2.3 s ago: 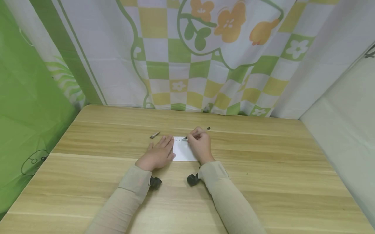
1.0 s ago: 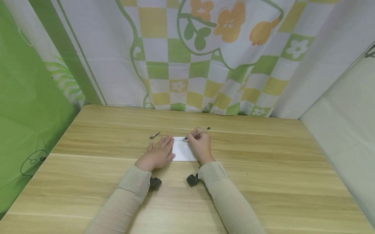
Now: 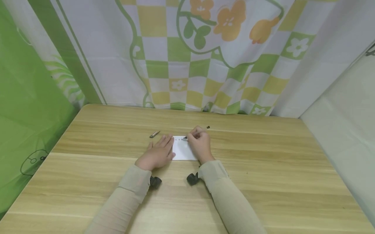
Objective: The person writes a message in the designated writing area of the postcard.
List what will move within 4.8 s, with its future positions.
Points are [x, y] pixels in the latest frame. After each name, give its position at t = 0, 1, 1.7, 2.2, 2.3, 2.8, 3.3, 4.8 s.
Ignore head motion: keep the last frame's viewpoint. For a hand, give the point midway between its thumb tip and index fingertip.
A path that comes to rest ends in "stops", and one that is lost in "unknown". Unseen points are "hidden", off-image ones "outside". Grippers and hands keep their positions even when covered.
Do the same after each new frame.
pen with clear barrel and black grip: [196, 133] [197, 133] [197, 133] [198, 132] [199, 132] [203, 130] [206, 130] [209, 137]
right hand: [191, 136] [192, 136] [192, 136] [194, 134] [194, 134] [197, 132] [199, 130] [204, 137]

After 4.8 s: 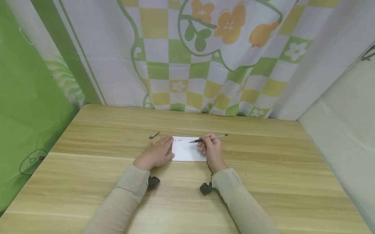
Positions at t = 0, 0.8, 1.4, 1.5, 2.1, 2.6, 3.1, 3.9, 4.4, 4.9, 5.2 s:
clear and black pen cap: [155, 135] [156, 135] [155, 135] [155, 135] [156, 136] [157, 135] [163, 134] [176, 141] [179, 142] [183, 142] [184, 143]
left hand: [176, 145] [158, 131] [155, 134] [155, 135] [156, 136] [156, 136] [163, 135] [175, 142] [178, 143] [180, 143] [182, 143]

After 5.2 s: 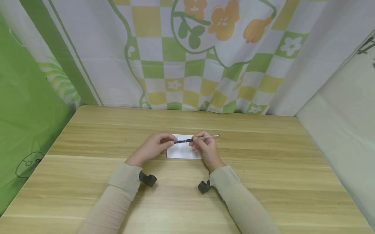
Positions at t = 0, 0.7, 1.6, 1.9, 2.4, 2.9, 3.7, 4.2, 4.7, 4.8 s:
pen with clear barrel and black grip: [200, 138] [199, 138] [199, 139] [199, 138] [199, 138] [197, 142] [188, 147] [184, 150] [181, 153] [181, 153]
clear and black pen cap: [180, 142] [182, 142] [182, 141] [183, 141] [182, 138] [180, 136] [174, 134] stops
left hand: [178, 142] [181, 142] [180, 141] [181, 141] [181, 138] [178, 133] [173, 128] [173, 127] [175, 127] [176, 127]
right hand: [196, 138] [195, 139] [195, 138] [195, 138] [195, 138] [192, 140] [189, 142] [184, 143] [181, 147] [181, 147]

